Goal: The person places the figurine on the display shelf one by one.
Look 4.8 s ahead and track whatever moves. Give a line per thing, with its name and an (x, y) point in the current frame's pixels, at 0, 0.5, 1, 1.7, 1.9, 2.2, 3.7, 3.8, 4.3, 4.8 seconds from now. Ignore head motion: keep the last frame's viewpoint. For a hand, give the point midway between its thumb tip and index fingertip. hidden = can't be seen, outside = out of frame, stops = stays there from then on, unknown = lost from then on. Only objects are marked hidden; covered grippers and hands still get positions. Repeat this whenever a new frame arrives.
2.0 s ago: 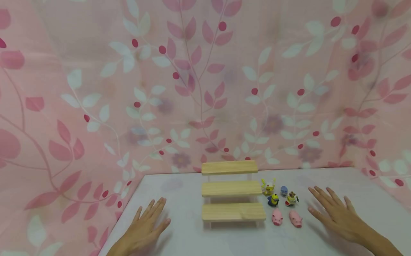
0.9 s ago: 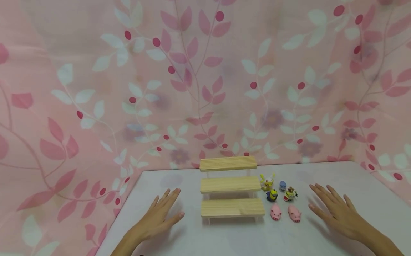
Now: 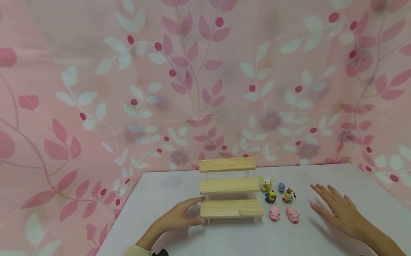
pink pig figurine: (293, 214) (293, 214) (293, 214) (293, 214) (292, 213) (292, 213) (259, 200) (255, 201) (229, 202) (216, 201)
right hand: (312, 195) (309, 198) (299, 206) (291, 215) (291, 217) (292, 218) (257, 206) (252, 207) (227, 207) (213, 205)

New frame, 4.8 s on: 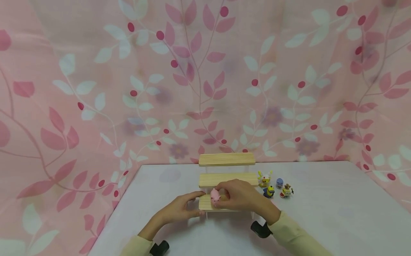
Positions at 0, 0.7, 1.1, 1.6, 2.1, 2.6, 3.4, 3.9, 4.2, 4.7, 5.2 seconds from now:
right hand: (213, 200) (209, 204) (212, 201) (228, 203) (246, 205) (259, 205) (268, 206) (269, 208) (269, 209) stops

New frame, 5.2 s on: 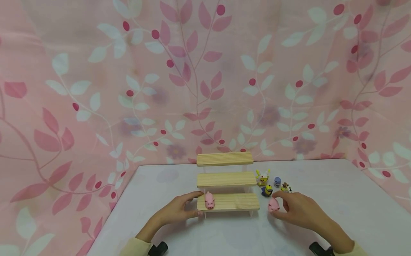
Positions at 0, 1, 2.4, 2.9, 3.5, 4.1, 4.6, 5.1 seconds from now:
pink pig figurine: (274, 206) (252, 199) (243, 199) stops
right hand: (271, 209) (249, 201) (247, 201) (258, 201) (267, 197) (267, 192) stops

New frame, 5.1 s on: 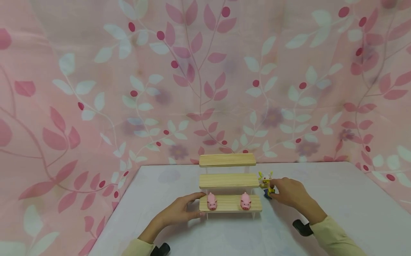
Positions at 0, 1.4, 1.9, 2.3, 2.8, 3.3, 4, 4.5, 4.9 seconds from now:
yellow minion figurine with dark blue cape: (269, 192) (265, 185) (248, 179) (234, 176) (219, 173) (212, 175) stops
right hand: (271, 196) (266, 189) (249, 182) (234, 179) (218, 175) (211, 177) (213, 178) (231, 186) (241, 192)

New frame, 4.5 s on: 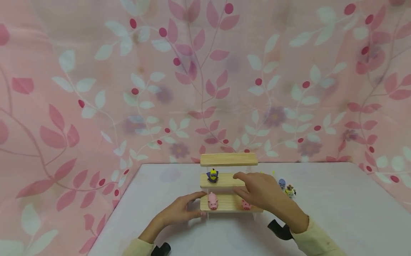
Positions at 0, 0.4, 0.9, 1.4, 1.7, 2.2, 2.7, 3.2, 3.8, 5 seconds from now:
cream and red figurine with brown crown: (290, 191) (290, 191) (290, 191) (290, 191) (290, 191) (289, 192) (289, 192) (289, 192) (288, 192) (272, 177)
right hand: (233, 185) (243, 192) (260, 195) (279, 192) (284, 193) (289, 191) (288, 191) (289, 193) (289, 193) (270, 178)

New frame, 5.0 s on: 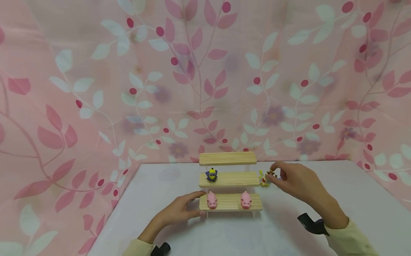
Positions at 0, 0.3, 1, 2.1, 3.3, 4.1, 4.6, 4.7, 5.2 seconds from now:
cream and red figurine with brown crown: (270, 176) (261, 174) (246, 173) stops
right hand: (268, 177) (260, 174) (246, 172) (247, 172) (264, 181) stops

